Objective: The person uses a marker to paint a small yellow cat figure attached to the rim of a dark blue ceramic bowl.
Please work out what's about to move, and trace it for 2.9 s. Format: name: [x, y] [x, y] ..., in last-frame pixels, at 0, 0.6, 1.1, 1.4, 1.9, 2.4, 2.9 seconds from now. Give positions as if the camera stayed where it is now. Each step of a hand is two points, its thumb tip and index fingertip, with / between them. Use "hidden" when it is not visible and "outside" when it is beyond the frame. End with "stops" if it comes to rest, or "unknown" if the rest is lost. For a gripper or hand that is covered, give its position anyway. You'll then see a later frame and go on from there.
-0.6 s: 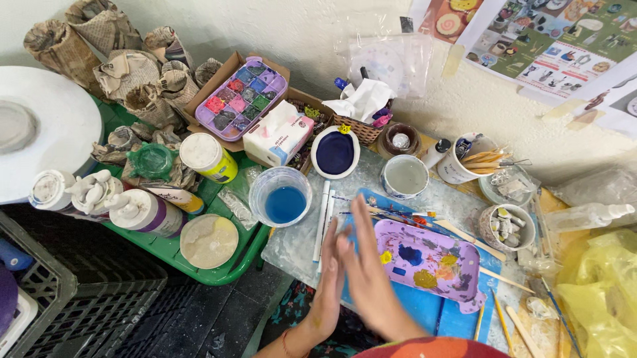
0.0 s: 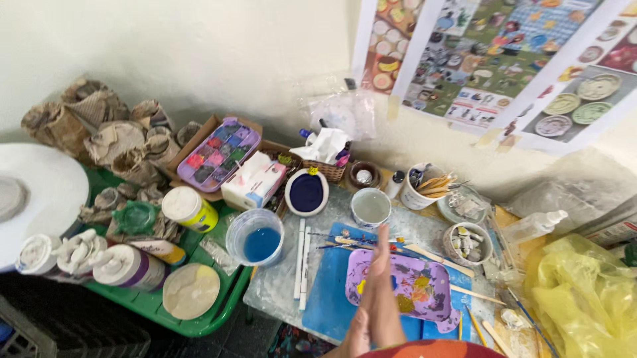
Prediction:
purple paint palette tray: [400, 285] [400, 285] [396, 291] [400, 289] [388, 300] [383, 310] [390, 302]
left hand: [358, 299]/[373, 251] [362, 315]/[371, 264] [378, 321]/[350, 262] [382, 312]/[362, 251] [375, 326]/[358, 253] [362, 335]/[353, 265] [377, 330]/[370, 259]
right hand: [378, 261]/[385, 227] [358, 285]/[378, 242] [420, 342]/[440, 344] [426, 345]/[442, 351] [451, 340]/[462, 345] [457, 327]/[464, 319] [444, 324]/[454, 317]

